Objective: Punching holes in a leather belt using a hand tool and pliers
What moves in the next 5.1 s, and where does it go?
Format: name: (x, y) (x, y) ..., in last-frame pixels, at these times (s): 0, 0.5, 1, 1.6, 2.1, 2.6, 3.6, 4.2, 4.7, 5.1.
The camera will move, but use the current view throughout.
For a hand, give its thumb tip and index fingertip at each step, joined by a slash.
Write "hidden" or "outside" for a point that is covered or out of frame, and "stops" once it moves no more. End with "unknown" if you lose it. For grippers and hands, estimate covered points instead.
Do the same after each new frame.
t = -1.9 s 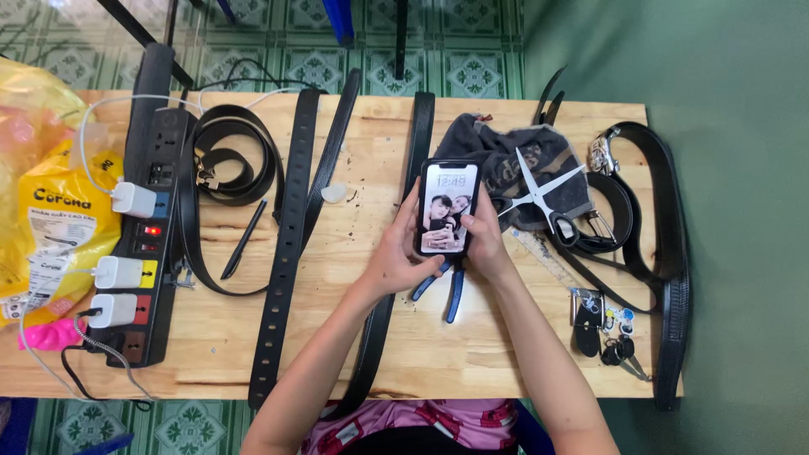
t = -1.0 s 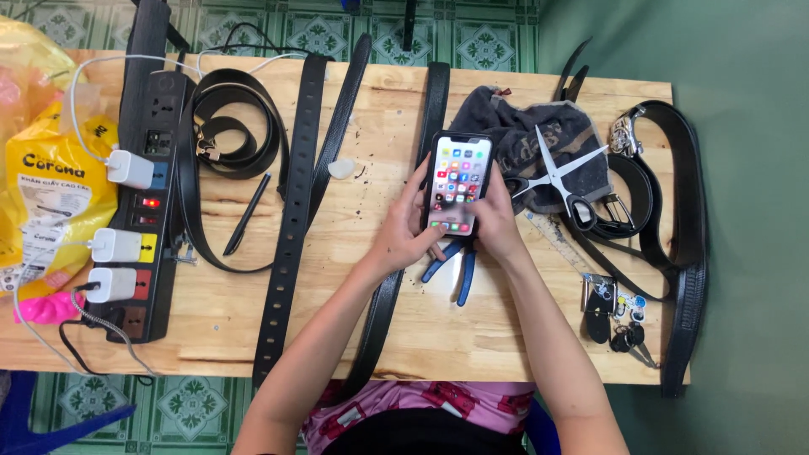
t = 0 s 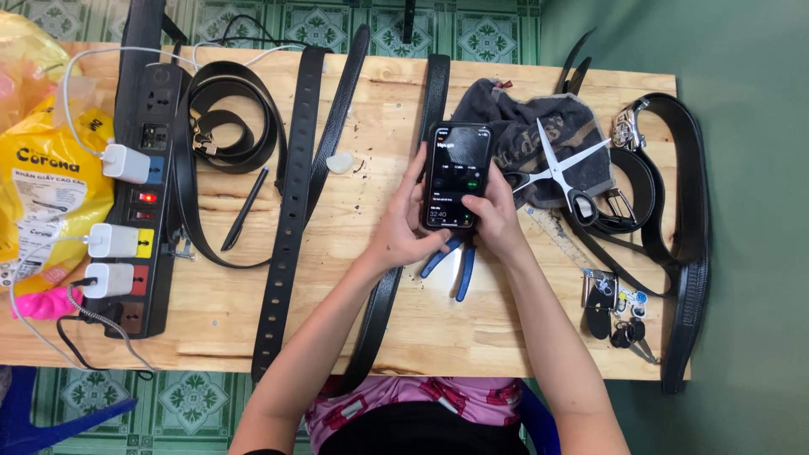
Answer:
black smartphone: (456, 176) (463, 182) (467, 186) (467, 187) (467, 186) (466, 185) (464, 182) (460, 180) (459, 189) (409, 297)
left hand: (448, 234)/(419, 145) (448, 237)/(430, 152) (448, 239)/(438, 158) (450, 238)/(438, 158) (448, 238)/(437, 157) (449, 238)/(436, 152) (449, 237)/(432, 149) (450, 236)/(429, 149) (481, 250)/(427, 149) (434, 360)/(361, 257)
right hand: (467, 196)/(467, 153) (462, 180)/(466, 181) (467, 179)/(470, 189) (475, 174)/(472, 189) (473, 183)/(474, 194) (474, 191)/(475, 194) (477, 193)/(473, 187) (477, 195)/(468, 164) (493, 181)/(462, 159) (464, 237)/(436, 224)

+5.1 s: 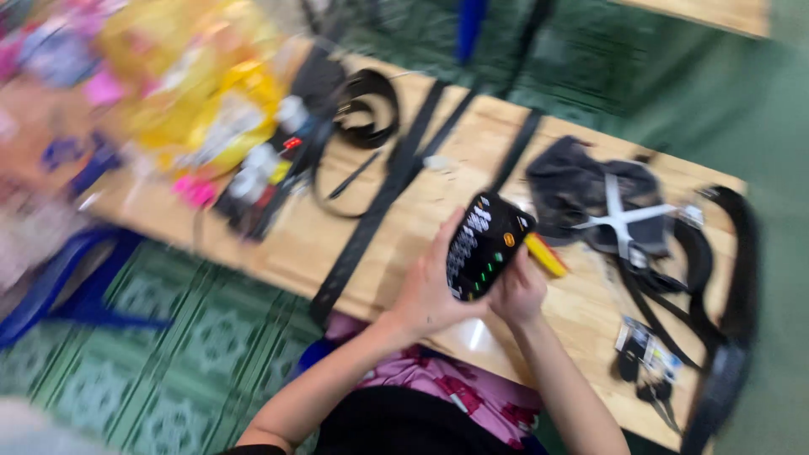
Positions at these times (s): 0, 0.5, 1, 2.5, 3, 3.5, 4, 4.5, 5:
black smartphone: (487, 246) (275, 377) hidden hidden hidden hidden hidden hidden hidden
yellow and red screwdriver: (541, 253) (541, 253) (541, 253) (531, 229) (549, 201) (542, 201) (539, 211) stops
plain black leather belt strap: (458, 234) (458, 234) (458, 234) (458, 234) (459, 219) (451, 219) stops
left hand: (490, 305)/(462, 204) (283, 417)/(257, 344) (318, 298)/(317, 287) (392, 315)/(360, 325) (498, 167)/(503, 156) (493, 164)/(497, 164) (492, 166)/(493, 167) (490, 164)/(494, 156) (490, 164)/(495, 157)
right hand: (521, 254)/(500, 236) (409, 396)/(389, 355) (523, 367)/(514, 338) (535, 246)/(550, 230) (548, 215)/(564, 197) (557, 211)/(565, 197) (551, 218)/(552, 208) (543, 218)/(543, 210) (542, 219)/(551, 205)

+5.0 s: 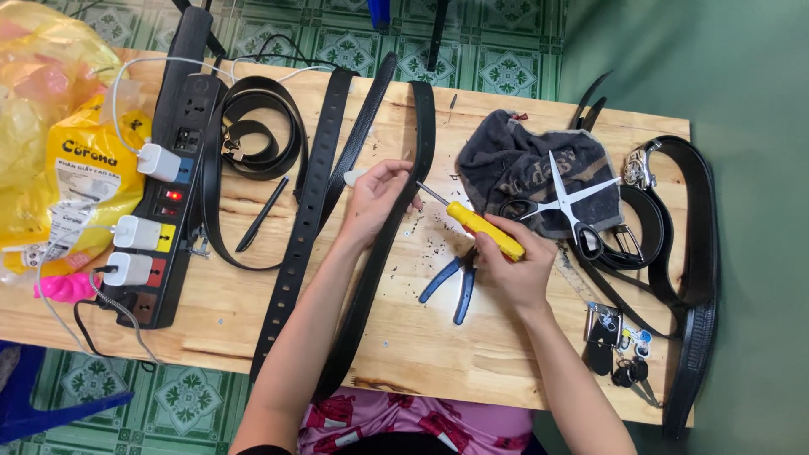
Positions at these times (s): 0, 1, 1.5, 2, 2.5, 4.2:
yellow and red screwdriver: (471, 221) (479, 258) (478, 269) (479, 272) (498, 231) (464, 205)
plain black leather belt strap: (389, 231) (410, 247) (407, 251) (409, 251) (405, 240) (403, 247)
left hand: (409, 176)/(413, 165) (439, 203)/(441, 186) (439, 207)/(442, 191) (441, 208)/(443, 193) (430, 191)/(429, 171) (432, 193)/(430, 168)
right hand: (477, 235)/(484, 218) (453, 241)/(453, 252) (454, 257)/(455, 268) (454, 259)/(455, 267) (484, 217)/(488, 219) unknown

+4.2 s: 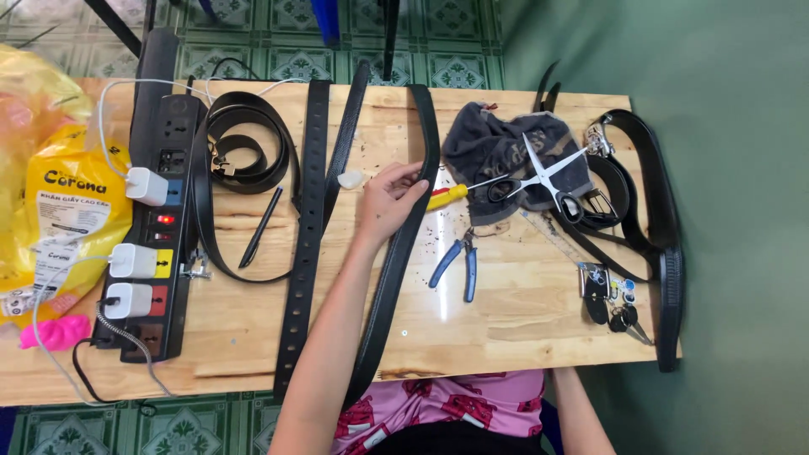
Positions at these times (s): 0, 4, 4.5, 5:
left hand: (427, 183)/(422, 160) (422, 183)/(418, 159) (422, 185)/(417, 162) (410, 176)/(405, 158)

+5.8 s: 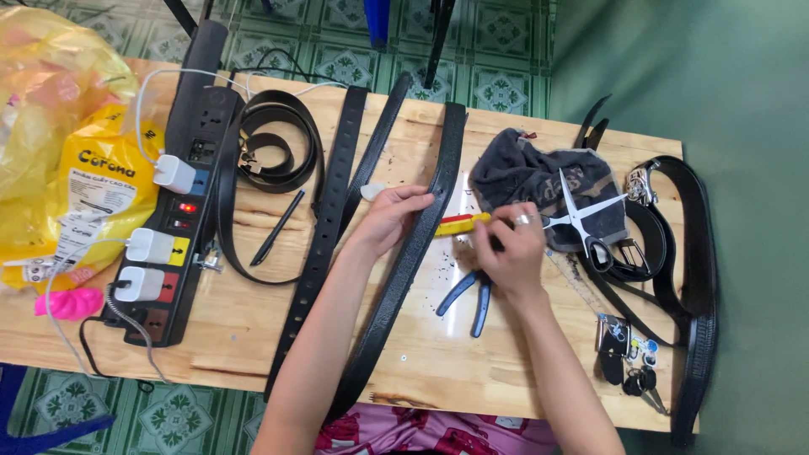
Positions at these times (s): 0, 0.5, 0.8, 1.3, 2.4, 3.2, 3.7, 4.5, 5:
yellow and red screwdriver: (475, 221) (475, 221) (475, 221) (475, 221) (487, 254) (478, 262) (499, 248) (496, 240) (485, 252)
plain black leather belt strap: (412, 253) (424, 245) (430, 247) (419, 248) (402, 237) (398, 238) (401, 238) (394, 248) (396, 250)
left hand: (430, 199)/(433, 190) (439, 221)/(439, 214) (447, 223)/(443, 217) (438, 209)/(441, 182) (424, 192)/(435, 183) (420, 182)/(432, 185) (428, 185)/(436, 177) stops
right hand: (476, 223)/(487, 239) (472, 221)/(474, 216) (473, 223)/(476, 211) (480, 227)/(466, 209) (465, 260)/(471, 265) (463, 297)/(465, 264) (504, 281)/(501, 245) (489, 243)/(482, 248) (469, 255)/(460, 262)

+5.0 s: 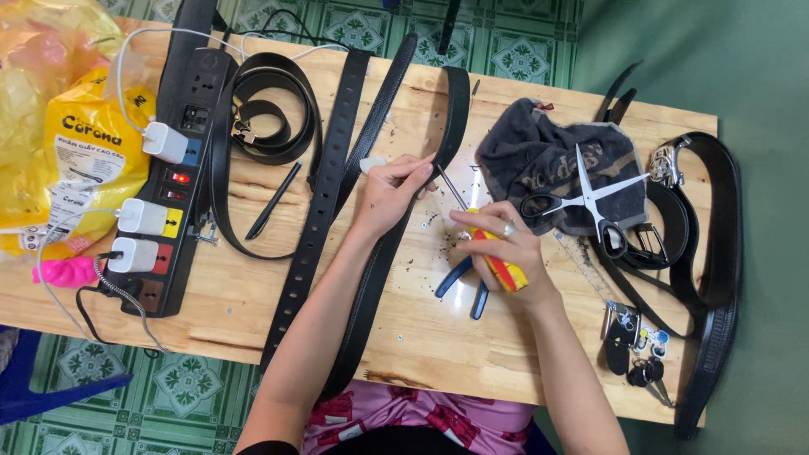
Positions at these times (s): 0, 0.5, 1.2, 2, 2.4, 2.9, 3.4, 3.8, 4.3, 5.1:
yellow and red screwdriver: (485, 240) (490, 225) (481, 207) (480, 211) (475, 208) (467, 213) (469, 251) (479, 323) (494, 216) (490, 240)
plain black leather belt strap: (393, 233) (397, 231) (422, 241) (422, 247) (419, 250) (417, 248) (420, 240) (416, 232) (411, 230) (412, 225)
left hand: (431, 167)/(435, 153) (433, 169)/(437, 153) (460, 189)/(467, 172) (464, 204)/(465, 179) (457, 194)/(460, 176) (446, 193)/(467, 178) (448, 199)/(463, 177) (452, 181)/(450, 155) (444, 186)/(422, 133) (446, 181)/(449, 155)
right hand: (468, 243)/(457, 250) (476, 222)/(474, 232) (469, 211)/(470, 200) (463, 210)/(472, 191) (466, 211)/(470, 190) (453, 220)/(454, 205) (456, 260)/(454, 242) (469, 329)/(472, 311) (478, 228)/(475, 222) (473, 251)/(470, 252)

